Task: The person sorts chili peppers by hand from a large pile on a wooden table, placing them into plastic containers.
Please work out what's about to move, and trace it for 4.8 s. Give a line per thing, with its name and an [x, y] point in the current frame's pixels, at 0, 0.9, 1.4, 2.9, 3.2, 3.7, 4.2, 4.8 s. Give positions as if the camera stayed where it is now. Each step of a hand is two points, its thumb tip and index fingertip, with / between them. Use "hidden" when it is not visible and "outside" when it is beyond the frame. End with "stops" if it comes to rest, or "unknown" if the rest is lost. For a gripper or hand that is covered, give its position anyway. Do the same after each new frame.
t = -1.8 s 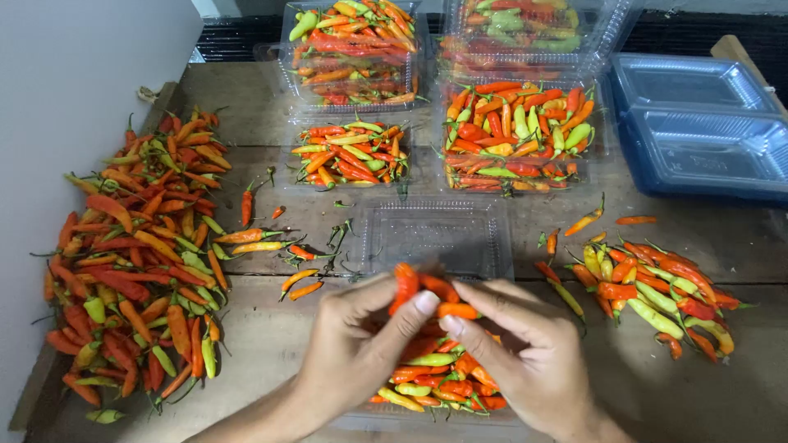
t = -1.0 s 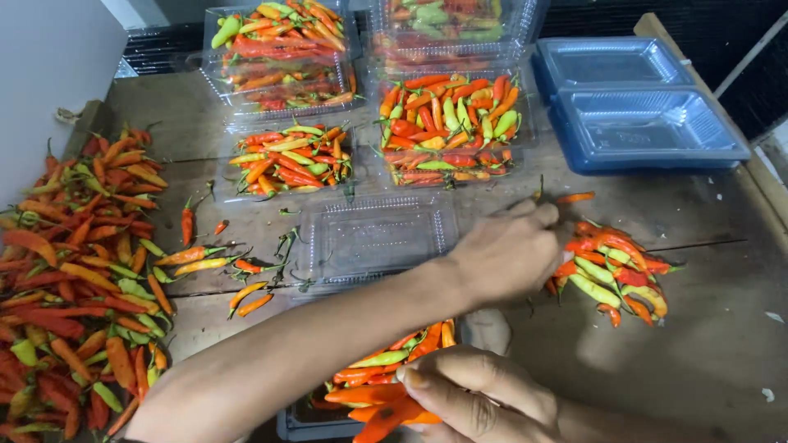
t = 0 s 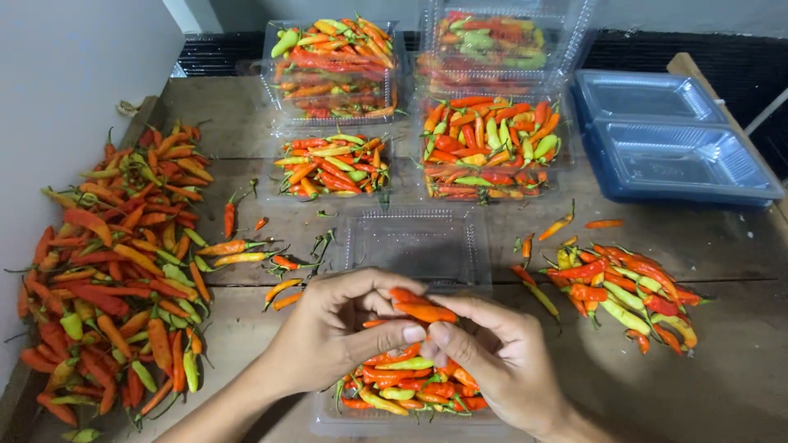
small bunch of orange chilies: [422, 308] [458, 276] [453, 281] [467, 287] [461, 281] [443, 295] [415, 339] [391, 344]
left hand: [418, 336]/[426, 295] [390, 314]/[383, 311] [375, 351]/[381, 342] [394, 311]/[350, 339] [414, 359]/[399, 356] [376, 409]/[369, 374] [376, 401]/[347, 390] [330, 255]/[316, 236]
right hand: [436, 335]/[418, 300] [469, 295]/[462, 275] [466, 300]/[459, 278] [489, 299]/[446, 293] [469, 300]/[458, 273] [452, 308]/[456, 288] [426, 343]/[422, 333] [414, 356]/[419, 354]

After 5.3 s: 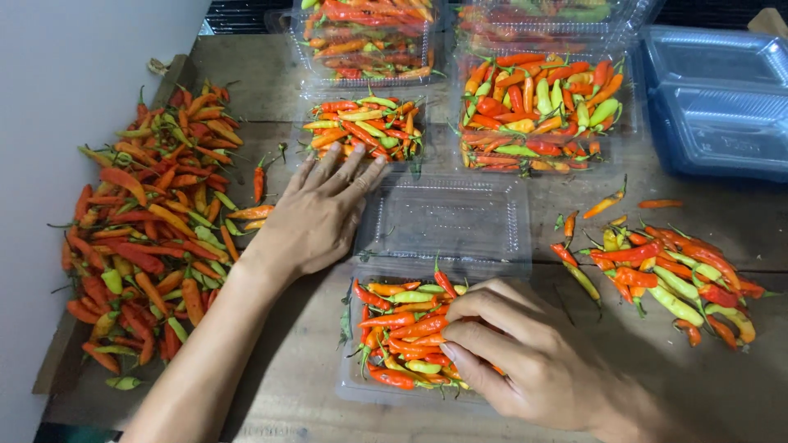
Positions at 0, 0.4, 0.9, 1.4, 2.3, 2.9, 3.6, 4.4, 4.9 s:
clear clamshell container full of chilies: [428, 335] [428, 335] [442, 339] [426, 367] [397, 383] [400, 379] [329, 267] [335, 111] [336, 113]
left hand: [358, 210]/[384, 162] [338, 208]/[351, 153] [356, 276]/[357, 265] [337, 307]/[330, 305] [319, 329]/[329, 318] [315, 342]/[328, 321] [242, 210]/[268, 202] [279, 84]/[291, 84] [284, 87]/[287, 83]
right hand: [446, 346]/[447, 342] [490, 292]/[484, 278] [522, 281]/[533, 276] [498, 306]/[506, 299] [472, 342]/[468, 279] [477, 340]/[477, 287] [435, 231]/[443, 158] [383, 90]/outside [383, 112]/[412, 74]

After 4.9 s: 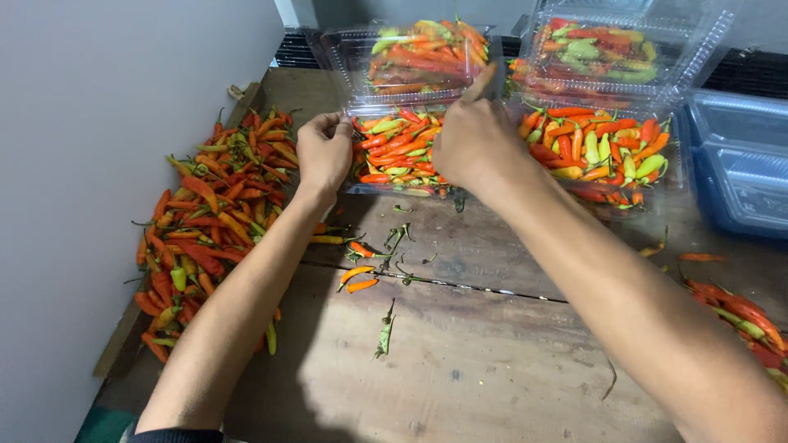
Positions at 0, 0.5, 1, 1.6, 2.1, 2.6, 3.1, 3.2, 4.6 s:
clear clamshell container full of chilies: [400, 148] [408, 150] [415, 146] [417, 148] [415, 146] [415, 146] [411, 149] stops
clear empty clamshell container: [745, 162] [745, 162] [745, 162] [745, 162] [745, 162] [745, 162] [745, 162] [745, 162] outside
left hand: [348, 120]/[349, 116] [347, 121]/[353, 121] [353, 113]/[358, 114] [357, 113]/[363, 117] [347, 112]/[355, 123] [344, 126]/[349, 138] [343, 124]/[345, 147] [343, 123]/[346, 147] [757, 226]/[770, 226]
right hand: [440, 150]/[468, 119] [412, 214]/[412, 194] [429, 201]/[432, 199] [429, 204]/[433, 205] [430, 195]/[434, 199] [427, 195]/[431, 200] [426, 209]/[427, 202] [426, 217]/[427, 207] outside

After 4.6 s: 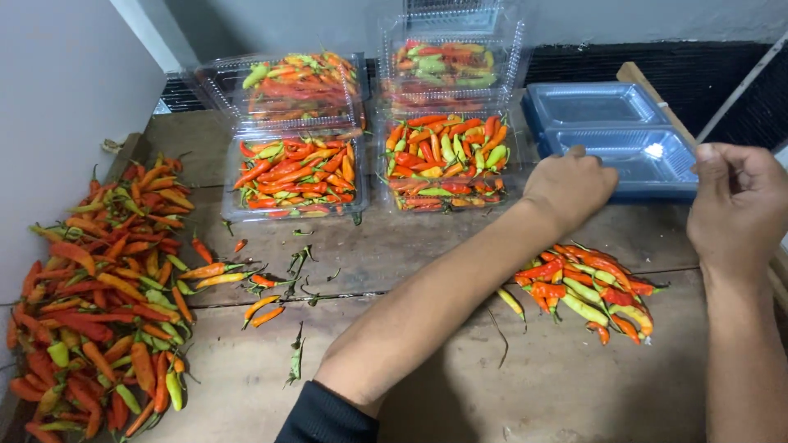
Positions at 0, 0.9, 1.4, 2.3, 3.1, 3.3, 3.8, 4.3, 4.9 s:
clear empty clamshell container: [616, 141] [625, 137] [650, 141] [666, 135] [704, 185] [613, 273] [411, 327] [374, 347] [391, 309]
left hand: [593, 185]/[604, 183] [628, 197]/[607, 172] [640, 155]/[617, 167] [628, 123]/[636, 112] [623, 295]/[628, 283] [530, 432]/[533, 419] [357, 442]/[391, 436] [267, 426]/[273, 421] [264, 303]/[275, 292]
right hand: [708, 144]/[705, 156] [712, 142]/[709, 169] [767, 134]/[755, 162] [760, 143]/[755, 165] outside/[771, 134] [668, 219]/[657, 225] [474, 310]/[459, 281] [477, 297]/[476, 260] [412, 429]/[419, 382]

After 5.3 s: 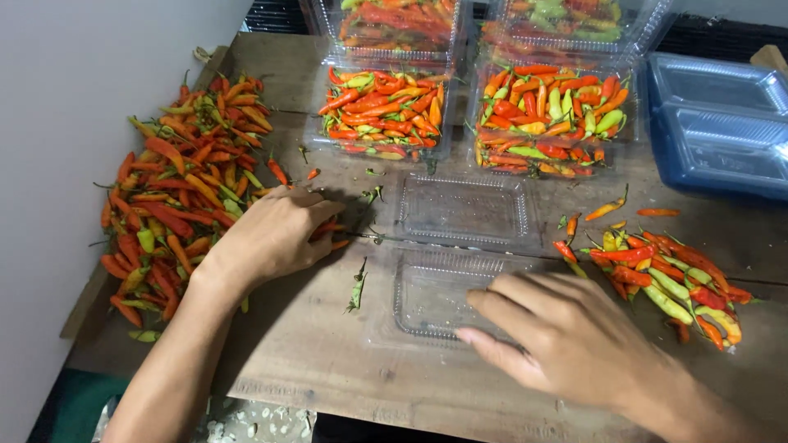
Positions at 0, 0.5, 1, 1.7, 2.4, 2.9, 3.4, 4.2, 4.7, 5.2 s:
short red-orange chili: [327, 228] [318, 208] [315, 193] [319, 175] [444, 254] [433, 296] stops
curved yellow-orange chili: [331, 217] [332, 207] [304, 201] [294, 189] [464, 273] [459, 284] [457, 299] stops
long yellow chili: [294, 203] [294, 203] [294, 203] [294, 203] [294, 203] [294, 203] [299, 194] [262, 156] [285, 194] hidden
left hand: [337, 239]/[335, 218] [321, 218]/[332, 196] [321, 209]/[323, 144] [328, 187]/[329, 150] [449, 274]/[458, 248] [423, 297]/[416, 286] [282, 205]/[314, 171] [237, 162]/[241, 152] [288, 182]/[257, 184] [281, 199]/[252, 177]
right hand: [461, 335]/[474, 304] [469, 308]/[470, 292] [480, 299]/[481, 286] [476, 311]/[477, 295] [481, 279]/[477, 272] [473, 299]/[480, 295] [478, 299]/[487, 296] [482, 308]/[494, 316] [480, 316]/[489, 319] [479, 313]/[487, 318]

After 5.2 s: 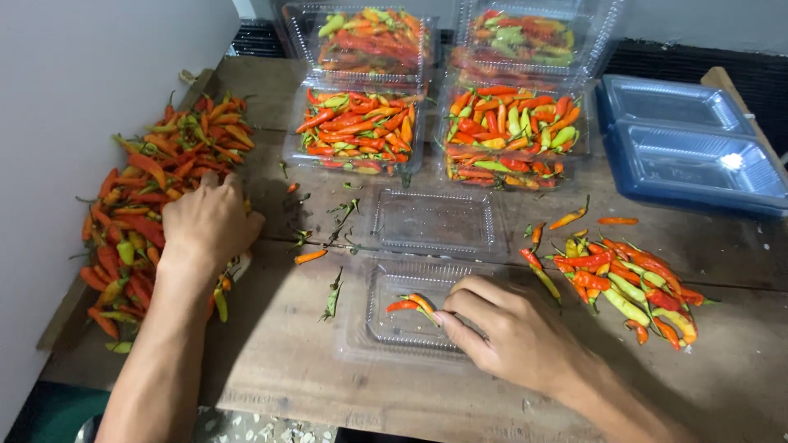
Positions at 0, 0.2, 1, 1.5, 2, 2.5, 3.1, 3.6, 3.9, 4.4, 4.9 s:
handful of mixed-color chilies: hidden hidden [233, 190] [357, 230] [413, 251] [393, 267] [384, 274] [386, 271] [383, 270] [393, 280] [390, 291]
left hand: [258, 213]/[231, 192] [258, 216]/[232, 189] [241, 207]/[234, 190] [371, 257]/[378, 248] [430, 279]/[432, 273] [409, 291]/[405, 281] [397, 300]/[390, 287] [396, 291]/[398, 274] [400, 279]/[401, 280] [411, 307]/[429, 255] [404, 308]/[427, 293]
right hand: [440, 316]/[448, 322] [439, 318]/[448, 323] [440, 317]/[449, 322] [433, 310]/[432, 253] [451, 283]/[448, 283] [547, 245]/[573, 257] [488, 257]/[506, 270] [466, 277]/[466, 257] [470, 277]/[479, 278] [466, 282]/[473, 280] [472, 279]/[480, 284]

